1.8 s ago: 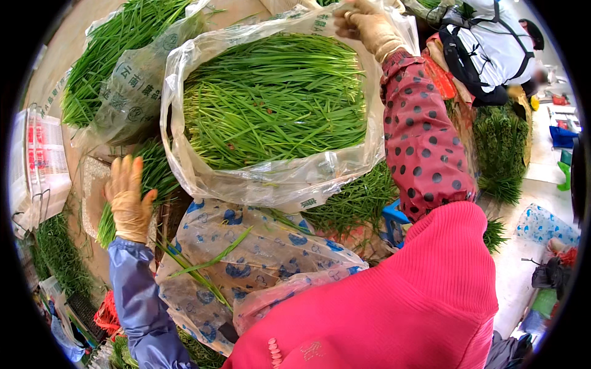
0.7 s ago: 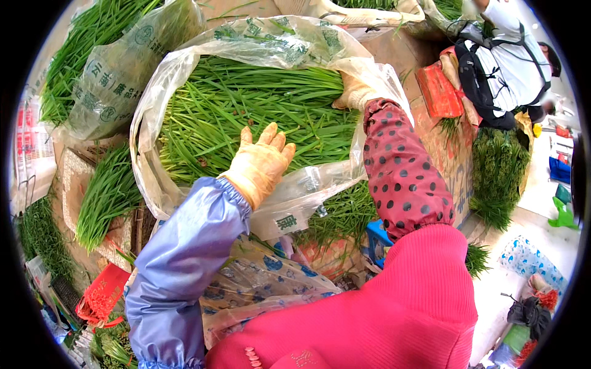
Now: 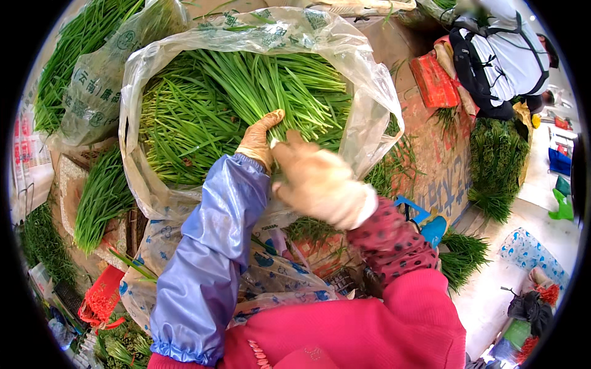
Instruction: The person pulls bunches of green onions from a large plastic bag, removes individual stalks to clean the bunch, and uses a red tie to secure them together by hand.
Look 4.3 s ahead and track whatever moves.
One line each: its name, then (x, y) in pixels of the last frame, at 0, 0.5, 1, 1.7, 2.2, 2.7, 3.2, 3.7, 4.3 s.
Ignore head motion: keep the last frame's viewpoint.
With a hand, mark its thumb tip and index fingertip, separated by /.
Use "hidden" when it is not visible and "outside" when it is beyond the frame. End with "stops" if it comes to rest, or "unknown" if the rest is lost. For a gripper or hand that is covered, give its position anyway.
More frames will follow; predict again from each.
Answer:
bunch of green onions: (263, 97) (253, 102) (232, 116) (193, 128) (235, 173) (153, 77) (209, 86) (196, 63) (240, 157)
left hand: (284, 112)/(284, 111) (262, 115)/(271, 111) (263, 138)/(276, 134) (239, 222)/(274, 188) (270, 237)/(292, 211) (257, 245)/(210, 141) (227, 170)/(182, 79) (231, 149)/(186, 76) (307, 269)/(311, 196)
right hand: (291, 158)/(289, 136) (277, 127)/(293, 120) (274, 151)/(282, 143) (302, 98)/(309, 75) (280, 174)/(249, 163) (151, 210)/(145, 84) (224, 163)/(209, 137) (155, 120)/(172, 76) (232, 131)/(224, 106)

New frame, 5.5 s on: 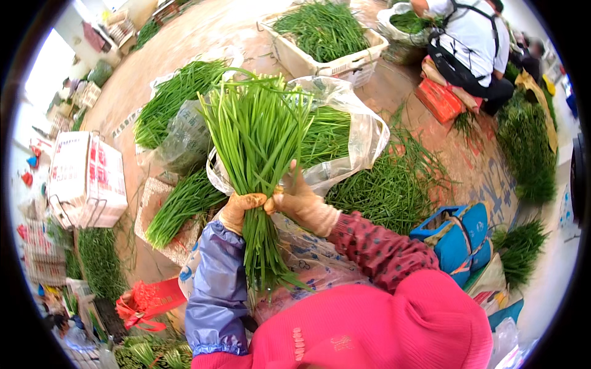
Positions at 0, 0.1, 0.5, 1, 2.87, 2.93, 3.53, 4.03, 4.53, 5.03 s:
bunch of green onions: (257, 161) (255, 159) (278, 193) (295, 213) (306, 215) (307, 211) (311, 220) (318, 227) (315, 240) (310, 244)
single green onion stalk: hidden hidden hidden hidden (372, 211) (370, 211) (343, 223) (396, 151) hidden hidden
left hand: (256, 199)/(272, 189) (255, 199)/(269, 187) (272, 238)/(284, 221) (270, 266)/(281, 250) (280, 263)/(295, 239) (280, 252)/(296, 227) (283, 253)/(296, 222) (284, 261)/(296, 228) (287, 264)/(311, 231) (294, 270)/(316, 239)
right hand: (276, 200)/(290, 159) (275, 188)/(280, 156) (303, 157)/(339, 128) (341, 139)/(344, 130) (344, 209)/(336, 185) (346, 203)/(339, 185) (347, 205)/(346, 191) (402, 164)/(400, 160) (341, 212)/(344, 202) (361, 190)/(368, 190)

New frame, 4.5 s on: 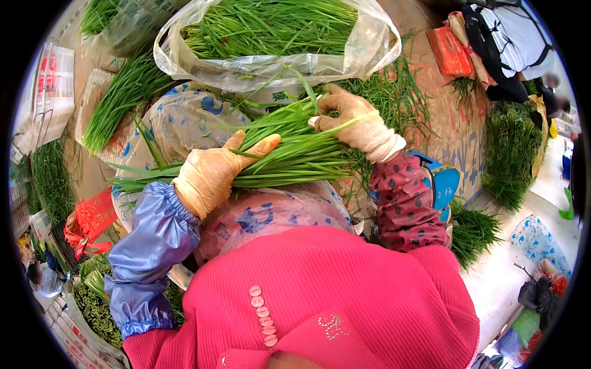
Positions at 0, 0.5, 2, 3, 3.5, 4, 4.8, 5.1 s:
bunch of green onions: (277, 152) (270, 156) (223, 153) (261, 110) (255, 127) (245, 112) (204, 106) (201, 107)
left hand: (236, 179)/(275, 140) (245, 188)/(280, 152) (183, 158)/(234, 146) (198, 167)/(220, 127) (204, 194)/(225, 156) (196, 180)/(206, 167) (176, 180)/(183, 152) (170, 178)/(186, 156)
right hand: (318, 122)/(324, 110) (353, 103)/(358, 105) (397, 85)/(383, 89) (401, 150)/(384, 27) (334, 26)/(330, 22) (334, 49)/(327, 25) (352, 63)/(355, 34) (369, 69)/(365, 28)

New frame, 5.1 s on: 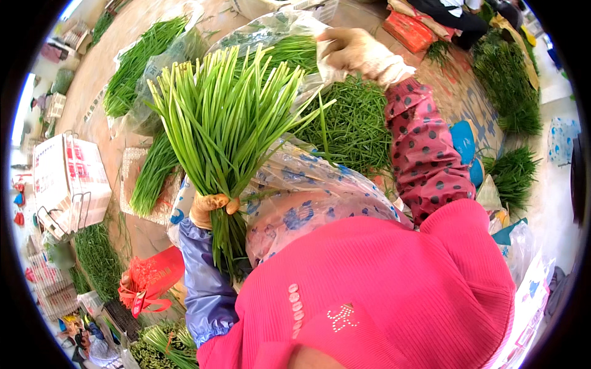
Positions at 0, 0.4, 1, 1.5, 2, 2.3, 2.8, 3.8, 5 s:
bunch of green onions: (229, 138) (218, 146) (219, 123) (250, 137) (254, 163) (259, 175) (277, 176) (278, 174) (283, 177)
left hand: (218, 198)/(227, 180) (219, 194)/(228, 165) (221, 201)/(235, 179) (236, 215)/(260, 183) (243, 230)/(260, 202) (193, 217)/(189, 165) (245, 190)/(259, 164) (250, 179)/(272, 163) (283, 197)/(292, 148)
right hand: (327, 64)/(313, 43) (308, 86)/(294, 63) (297, 141)/(292, 145) (270, 77)/(245, 94) (236, 73)/(197, 109) (239, 89)/(203, 129) (293, 69)/(265, 101) (327, 129)/(318, 119) (361, 75)/(361, 72)

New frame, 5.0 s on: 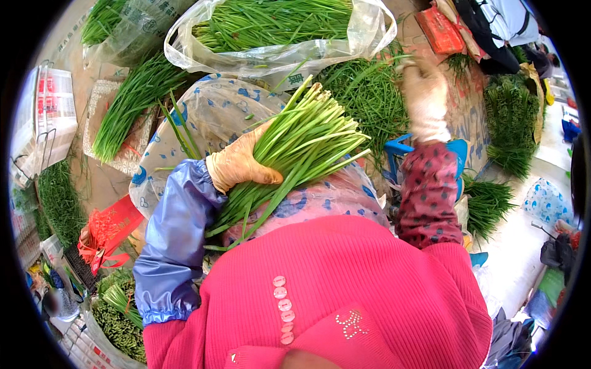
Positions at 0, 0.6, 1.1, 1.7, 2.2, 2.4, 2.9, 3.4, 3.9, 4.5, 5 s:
bunch of green onions: (286, 157) (286, 157) (285, 153) (280, 148) (275, 146) (271, 144) (245, 149) (186, 134) (106, 197) (71, 239) (53, 215)
smaller bunch of green onions: hidden hidden hidden hidden hidden hidden (298, 134) (292, 136) outside (271, 13) (264, 16)
left hand: (285, 185)/(303, 123) (284, 182)/(296, 122) (269, 173)/(284, 124) (278, 185)/(293, 133) (307, 149)/(285, 69) (291, 112)/(296, 85) (265, 101)/(276, 83) (160, 77)/(170, 62) unknown
right hand: (402, 67)/(402, 63) (322, 43)/(318, 42) (359, 131)/(354, 118) (327, 125)/(316, 78) (298, 116)/(296, 76) (299, 112)/(291, 71) (298, 101)/(287, 77) (343, 53)/(318, 49) unknown

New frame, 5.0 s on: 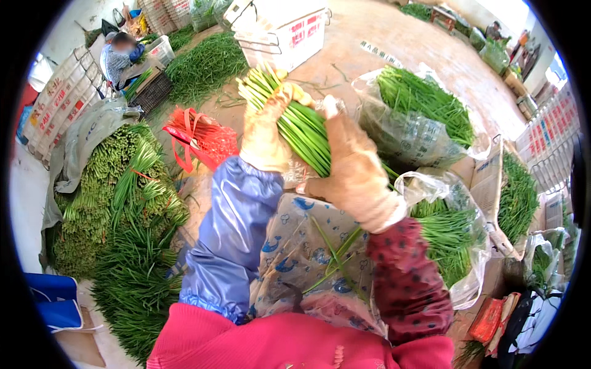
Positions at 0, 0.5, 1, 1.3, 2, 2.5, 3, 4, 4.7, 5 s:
bunch of green onions: (300, 129) (357, 159) (346, 199) (339, 231) (353, 276) (322, 201) (321, 145) (324, 148) (337, 153) (326, 158)
left hand: (286, 89)/(283, 73) (224, 110)/(226, 118) (303, 127)/(313, 125) (335, 163)/(350, 157) (359, 220)/(376, 218) (276, 90)/(294, 90) (328, 125)/(331, 118) (268, 183)/(269, 179) (308, 164)/(326, 130) (308, 168)/(320, 134)
right hand: (315, 172)/(338, 107) (366, 183)/(367, 165) (329, 190)/(339, 168) (369, 209)/(384, 188) (359, 216)/(368, 170) (343, 267)/(360, 214) (350, 166)/(354, 142) (326, 152)/(326, 130) (317, 154)/(321, 135) (323, 138)/(322, 130)

